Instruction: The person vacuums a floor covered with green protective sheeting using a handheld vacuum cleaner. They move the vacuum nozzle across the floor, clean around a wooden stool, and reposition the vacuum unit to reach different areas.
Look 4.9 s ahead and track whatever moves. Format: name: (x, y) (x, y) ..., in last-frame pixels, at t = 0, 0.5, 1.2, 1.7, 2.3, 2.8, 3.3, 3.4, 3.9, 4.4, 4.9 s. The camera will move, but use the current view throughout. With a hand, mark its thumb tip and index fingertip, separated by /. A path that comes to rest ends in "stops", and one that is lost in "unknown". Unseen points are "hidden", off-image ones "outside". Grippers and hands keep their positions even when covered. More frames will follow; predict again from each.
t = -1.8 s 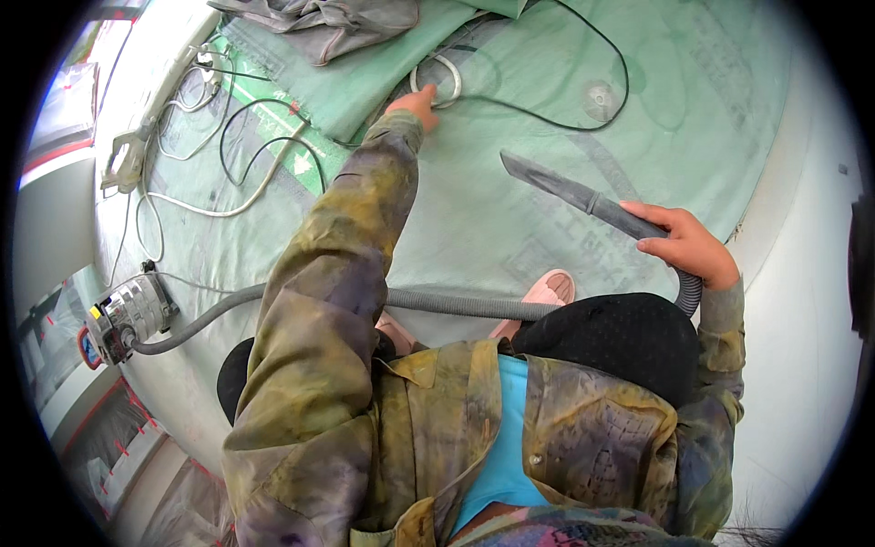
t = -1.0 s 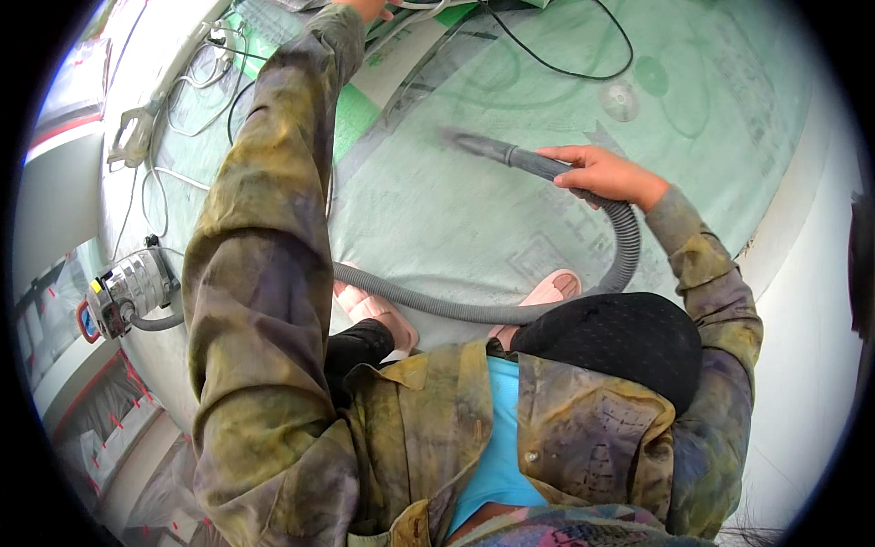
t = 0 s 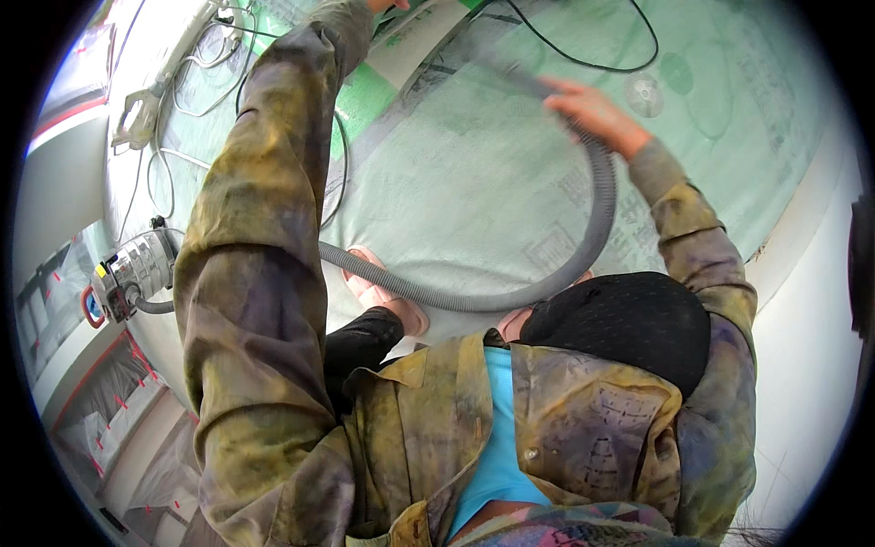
grey vacuum hose with crevice nozzle: (533, 89) (584, 114) (635, 169) (592, 276) (655, 324) (642, 542) hidden hidden hidden hidden (82, 103)
folded green protective sheet: (386, 16) (384, 92) (370, 48) stops
left hand: outside (418, 72)/(432, 38) (354, 301)/(316, 155) (385, 412)/(400, 336) (370, 445)/(378, 403) (253, 503)/(244, 461) unknown
right hand: (544, 110)/(533, 88) (599, 144)/(589, 119) (649, 208)/(643, 166) (615, 332)/(604, 289) (650, 344)/(655, 333) (628, 539)/(623, 524) unknown

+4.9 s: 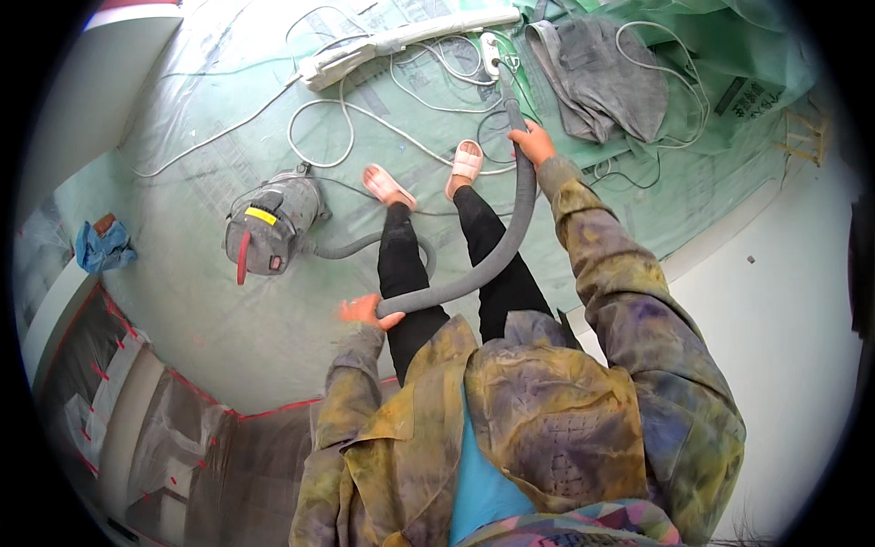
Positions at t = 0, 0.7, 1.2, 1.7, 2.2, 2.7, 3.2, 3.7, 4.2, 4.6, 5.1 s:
grey vacuum hose with crevice nozzle: (514, 115) (459, 81) (457, 103) (469, 109) (461, 113) (447, 125) (497, 116) (461, 147) (465, 158) (435, 165) (435, 161)
left hand: (401, 319)/(379, 304) (384, 265)/(379, 243) (383, 264)/(381, 245) stops
right hand: (509, 132)/(511, 126) (458, 99)/(471, 90) (462, 120)/(472, 108) (470, 129)/(481, 119) (466, 128)/(472, 120) (447, 139)/(458, 131) (495, 133)/(504, 129) (465, 163)/(467, 152) (471, 176)/(474, 164) (445, 183)/(443, 171) (449, 183)/(447, 169)

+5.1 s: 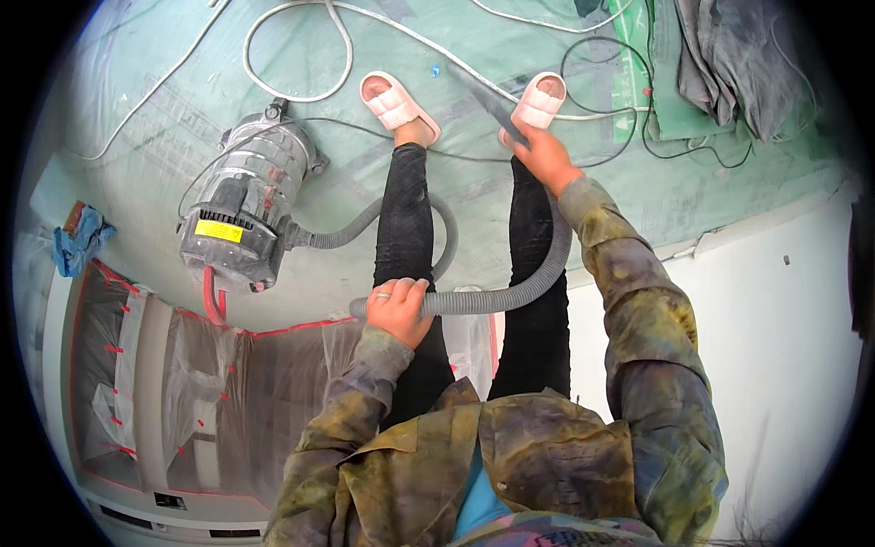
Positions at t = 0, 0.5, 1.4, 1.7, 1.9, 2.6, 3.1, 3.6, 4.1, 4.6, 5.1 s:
grey vacuum hose with crevice nozzle: (503, 118) (474, 90) (355, 78) (317, 59) (350, 9) (357, 55) (380, 43) (461, 33) (477, 30) outside outside
left hand: (426, 306)/(424, 282) (434, 303)/(431, 279) (504, 190)/(499, 173) (504, 173)/(499, 161) (508, 171)/(504, 157) (501, 170)/(498, 155) (505, 185)/(507, 170) (505, 205)/(509, 195) (500, 210)/(506, 199) (495, 198)/(504, 180) (496, 192)/(505, 172)
right hand: (517, 146)/(513, 121) (504, 121)/(487, 97) (391, 79)/(364, 76) (361, 56)/(327, 57) (400, 20)/(359, 16) (401, 47)/(361, 51) (429, 45)/(384, 41) (511, 58)/(476, 35) (525, 59)/(493, 32) (486, 15)/outside (476, 15)/outside

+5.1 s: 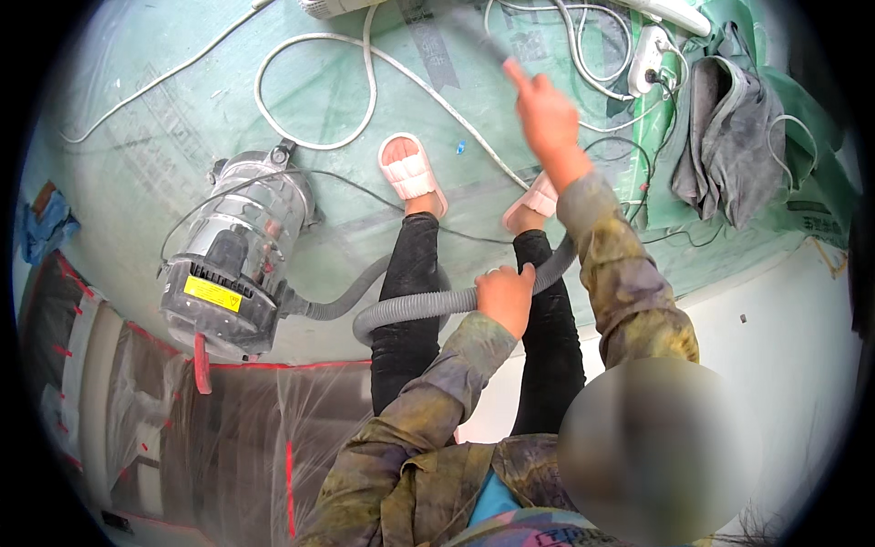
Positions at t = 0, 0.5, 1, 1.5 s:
grey vacuum hose with crevice nozzle: (498, 52) (562, 74) (611, 80) (641, 69)
right hand: (527, 106)/(506, 72) (577, 118)/(573, 85) (609, 120)/(612, 88) (635, 116)/(641, 86)

